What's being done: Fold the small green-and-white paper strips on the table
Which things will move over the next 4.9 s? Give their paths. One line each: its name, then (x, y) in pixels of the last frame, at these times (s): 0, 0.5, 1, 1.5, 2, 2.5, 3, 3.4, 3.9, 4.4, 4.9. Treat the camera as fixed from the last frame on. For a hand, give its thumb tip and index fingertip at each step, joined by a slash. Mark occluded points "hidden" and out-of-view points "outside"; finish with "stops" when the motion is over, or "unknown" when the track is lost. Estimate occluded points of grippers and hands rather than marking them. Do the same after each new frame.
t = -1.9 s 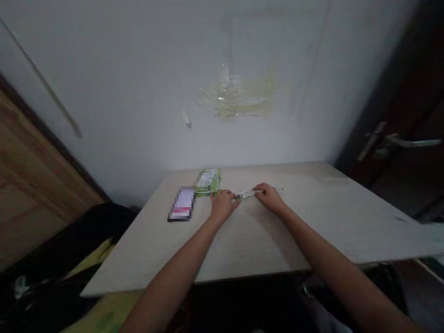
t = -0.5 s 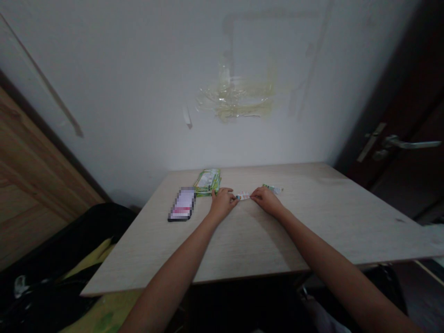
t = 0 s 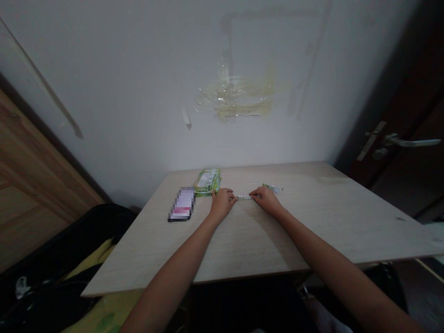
left hand: (236, 198)/(236, 201) (236, 198)/(234, 199) (236, 197)/(235, 198) (237, 197)/(234, 198) (237, 197)/(240, 196) (241, 200)/(240, 199) (243, 203)/(244, 200) stops

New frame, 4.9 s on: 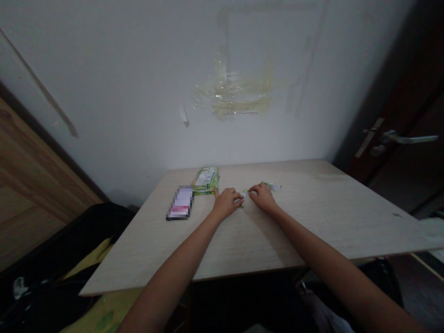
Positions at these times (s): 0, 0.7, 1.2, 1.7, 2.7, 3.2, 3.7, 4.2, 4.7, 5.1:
right hand: (250, 193)/(249, 192) (249, 197)/(247, 196) (249, 193)/(248, 192) (249, 191)/(247, 189) (248, 193)/(246, 189) (246, 195)/(246, 189) (246, 199)/(246, 191) (247, 203)/(246, 191) (247, 206)/(246, 192) (246, 202)/(246, 192)

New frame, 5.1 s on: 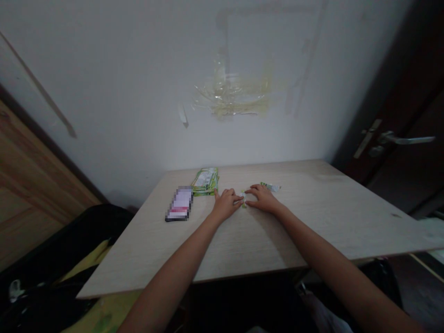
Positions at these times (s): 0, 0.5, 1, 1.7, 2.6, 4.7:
right hand: (246, 203)/(245, 193) (248, 204)/(245, 195) (249, 199)/(248, 198) (248, 191)/(245, 190) (247, 199)/(246, 190) (246, 195)/(244, 196)

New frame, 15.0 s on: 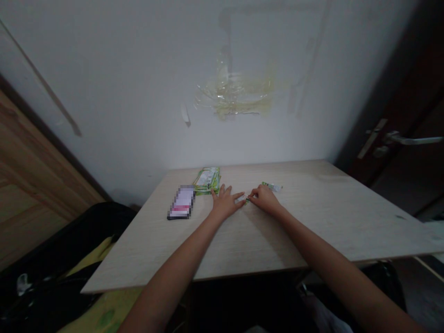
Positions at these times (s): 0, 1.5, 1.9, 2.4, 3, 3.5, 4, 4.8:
left hand: (246, 201)/(244, 194) (245, 201)/(243, 193) (243, 200)/(242, 194) (241, 202)/(241, 200) (238, 200)/(238, 200) (238, 198)/(237, 201) (240, 199)/(238, 197) (237, 199)/(238, 197)

